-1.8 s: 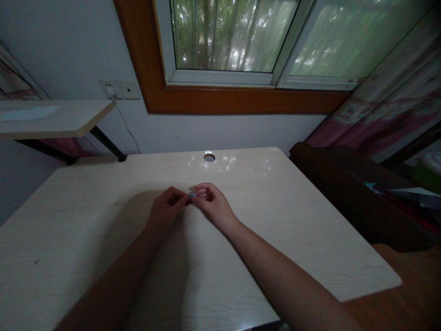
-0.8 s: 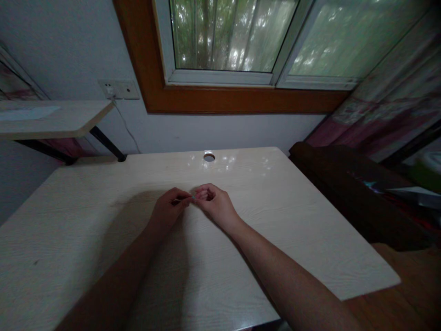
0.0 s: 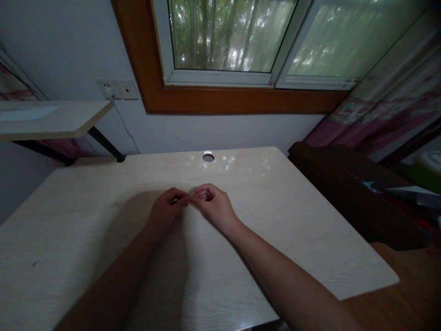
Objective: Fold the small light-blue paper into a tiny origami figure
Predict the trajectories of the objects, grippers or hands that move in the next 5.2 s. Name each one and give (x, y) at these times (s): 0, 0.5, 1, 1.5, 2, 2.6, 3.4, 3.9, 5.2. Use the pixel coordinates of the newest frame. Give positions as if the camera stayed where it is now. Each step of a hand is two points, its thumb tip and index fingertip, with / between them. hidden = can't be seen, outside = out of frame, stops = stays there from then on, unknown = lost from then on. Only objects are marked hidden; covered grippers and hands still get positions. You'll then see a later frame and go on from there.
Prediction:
left hand: (190, 199)/(187, 199) (188, 197)/(186, 199) (189, 197)/(190, 198) (187, 197)/(187, 202) (188, 198)/(188, 207) (188, 199)/(188, 208) (195, 204)/(192, 211) (192, 205)/(192, 212) (194, 205)/(192, 205)
right hand: (191, 200)/(195, 194) (191, 200)/(194, 194) (194, 198)/(198, 194) (191, 200)/(191, 200) (192, 201)/(192, 202) (192, 199)/(193, 202) (194, 195)/(195, 199) (192, 199)/(192, 202) (198, 191)/(196, 194)

